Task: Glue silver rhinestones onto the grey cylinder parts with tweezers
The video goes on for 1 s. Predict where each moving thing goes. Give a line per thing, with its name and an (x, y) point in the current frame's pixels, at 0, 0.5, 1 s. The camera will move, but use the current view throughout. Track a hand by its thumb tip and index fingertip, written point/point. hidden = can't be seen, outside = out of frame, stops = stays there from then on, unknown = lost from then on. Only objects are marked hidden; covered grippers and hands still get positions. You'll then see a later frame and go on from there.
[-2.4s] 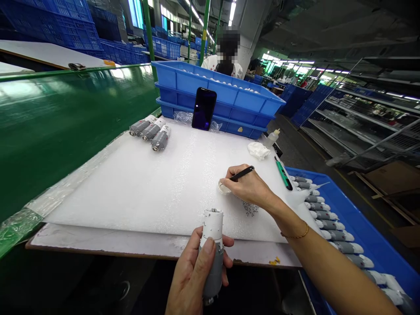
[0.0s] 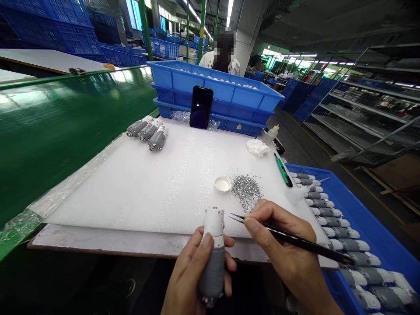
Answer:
grey and white cylinder part: (213, 254) (217, 266) (217, 268)
black tweezers: (292, 239) (297, 259) (296, 260)
left hand: (212, 231)/(228, 235) (217, 233)/(248, 279) (220, 237)/(247, 279)
right hand: (246, 220)/(249, 234) (244, 236)/(244, 235) (246, 235)/(244, 240)

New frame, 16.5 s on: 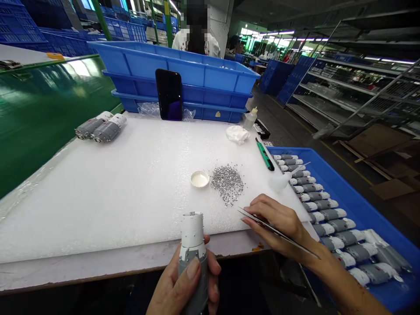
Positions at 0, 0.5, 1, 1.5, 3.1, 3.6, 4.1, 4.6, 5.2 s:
grey and white cylinder part: hidden hidden hidden (192, 252) hidden (174, 258) (173, 254) (171, 250) (173, 248)
black tweezers: (278, 233) (268, 239) (281, 228) (272, 253) (215, 167) (239, 188) (250, 231) (233, 269) (253, 265)
right hand: (247, 219)/(244, 219) (243, 217)/(235, 216) (242, 225)/(241, 228) (225, 256)/(222, 258) (193, 177)/(204, 185) (200, 184)/(215, 200) (216, 215)/(225, 239) (205, 250)/(199, 262) (209, 246)/(212, 264)

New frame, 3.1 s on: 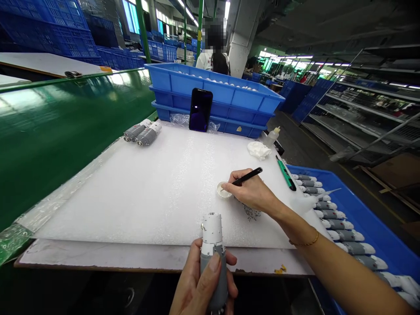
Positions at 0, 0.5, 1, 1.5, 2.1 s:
grey and white cylinder part: hidden (211, 259) (210, 255) (208, 251) (209, 250)
black tweezers: (243, 179) (277, 202) (289, 245) (276, 279) (293, 279)
right hand: (222, 185)/(231, 194) (238, 193)/(249, 210) (254, 225)/(261, 249) (244, 256)/(243, 266) (245, 254)/(250, 271)

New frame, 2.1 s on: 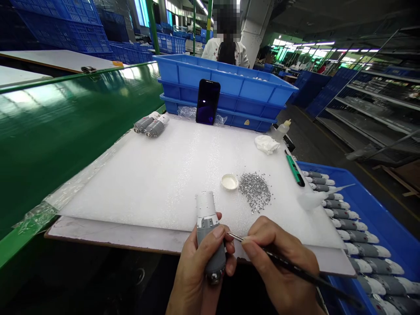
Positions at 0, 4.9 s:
black tweezers: (292, 268) (290, 258)
right hand: (245, 241)/(249, 257) (248, 232)/(253, 250)

